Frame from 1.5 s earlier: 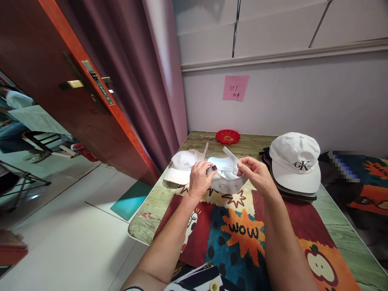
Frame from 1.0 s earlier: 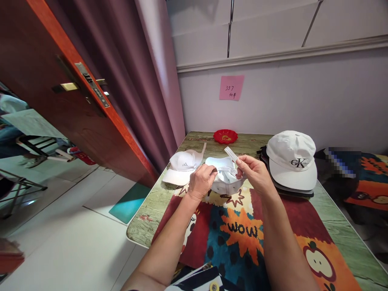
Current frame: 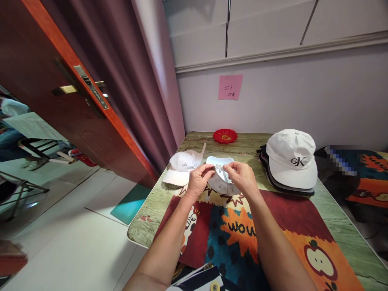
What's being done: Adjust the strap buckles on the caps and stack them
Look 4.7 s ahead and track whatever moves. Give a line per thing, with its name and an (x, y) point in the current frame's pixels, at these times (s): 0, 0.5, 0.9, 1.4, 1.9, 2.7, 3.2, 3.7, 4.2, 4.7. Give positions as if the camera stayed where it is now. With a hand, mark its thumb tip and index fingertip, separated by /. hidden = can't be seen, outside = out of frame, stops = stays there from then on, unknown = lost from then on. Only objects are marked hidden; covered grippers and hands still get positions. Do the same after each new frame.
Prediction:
left hand: (213, 172)/(214, 168) (213, 172)/(215, 168) (213, 172)/(216, 169) (213, 173)/(216, 169) (215, 173)/(216, 171) (214, 175)/(216, 173) (215, 175)/(216, 172) (216, 175)/(215, 169) (211, 170)/(209, 169) (218, 179)/(218, 173)
right hand: (225, 166)/(227, 174) (224, 169)/(227, 176) (222, 170)/(222, 175) (219, 170)/(219, 177) (224, 172)/(224, 177) (219, 172)/(220, 178) (222, 172)/(224, 177) (229, 173)/(228, 177) (227, 176)/(229, 180) (223, 174)/(224, 179)

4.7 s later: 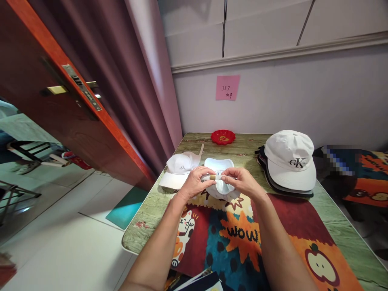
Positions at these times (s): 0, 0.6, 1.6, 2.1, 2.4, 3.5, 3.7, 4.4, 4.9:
white cap with navy polo logo: (220, 180) (221, 181) (221, 178) (221, 179) (221, 180) (223, 190) (220, 193) (222, 186) (223, 187)
right hand: (221, 178)/(223, 183) (220, 179)/(222, 184) (230, 182)/(232, 186) (228, 184)/(232, 186) (236, 186)/(232, 180) (244, 161)/(228, 162) (242, 162)/(223, 160) (253, 158)/(229, 155) (243, 159)/(226, 153)

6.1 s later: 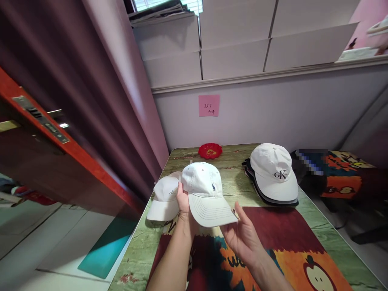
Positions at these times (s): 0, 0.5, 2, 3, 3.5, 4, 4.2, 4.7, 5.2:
white cap with navy polo logo: (206, 192) (236, 171) hidden (277, 172) stops
cream cap with small striped logo: (165, 198) (165, 198) (165, 198) (165, 198) (165, 198) (175, 193) (175, 191) (212, 189) (217, 195)
right hand: (230, 200)/(223, 200) (254, 178)/(252, 171) unknown

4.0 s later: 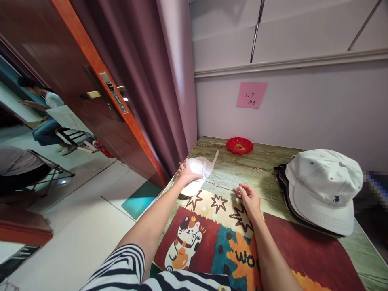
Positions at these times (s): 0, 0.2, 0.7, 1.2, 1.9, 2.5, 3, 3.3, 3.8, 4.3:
cream cap with small striped logo: (196, 174) (197, 172) (236, 180) (241, 188) (241, 194) (243, 198) (245, 202) (242, 197) (238, 194) (238, 194)
left hand: (202, 176)/(187, 159) (199, 174)/(188, 158) (230, 190)/(220, 163) (220, 162)/(219, 177) (228, 174)/(224, 176) (236, 177)/(232, 179) (237, 185)/(235, 182) (235, 188)/(240, 187) (232, 183)/(228, 177) (230, 184)/(230, 178)
right hand: (239, 186)/(239, 185) (239, 185)/(238, 185) (246, 181)/(241, 178) (259, 182)/(252, 176) (256, 188)/(251, 190) (251, 181)/(248, 185) (243, 181)/(241, 188) (239, 184)/(237, 188) (248, 180)/(243, 183) (243, 182)/(240, 187)

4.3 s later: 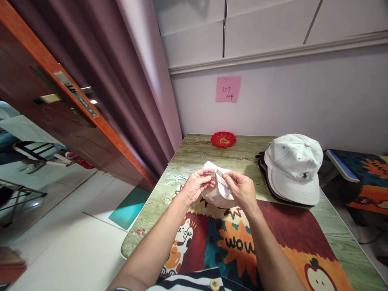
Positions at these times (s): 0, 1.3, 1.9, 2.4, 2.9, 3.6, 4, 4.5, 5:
left hand: (213, 178)/(214, 172) (218, 180)/(217, 176) (219, 182)/(219, 178) (221, 182)/(220, 178) (221, 182)/(221, 178) (220, 183)/(221, 179) (219, 182)/(218, 180) (220, 182)/(219, 180) (221, 184)/(219, 183)
right hand: (224, 175)/(223, 180) (225, 177)/(224, 179) (224, 181)/(225, 185) (225, 181)/(225, 184) (223, 179)/(224, 178) (222, 180)/(222, 183) (225, 182)/(227, 187) (222, 182)/(223, 181) (223, 185)/(225, 189)

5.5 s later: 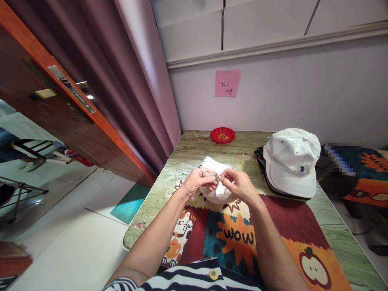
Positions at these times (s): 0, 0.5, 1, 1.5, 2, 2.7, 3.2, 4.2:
cream cap with small striped logo: (218, 183) (218, 182) (219, 181) (219, 180) (219, 179) (210, 175) (214, 180) (216, 182)
left hand: (218, 179)/(217, 178) (217, 179)/(217, 168) (211, 176)/(210, 177) (211, 174)/(209, 177) (211, 172)/(208, 176) (189, 147)/(194, 151) (189, 155)/(202, 159) (200, 168)/(210, 170)
right hand: (220, 178)/(221, 183) (218, 180)/(219, 183) (228, 172)/(228, 178) (224, 176)/(226, 184) (224, 174)/(225, 182) (234, 188)/(229, 187) (232, 168)/(231, 170) (233, 190)/(228, 182)

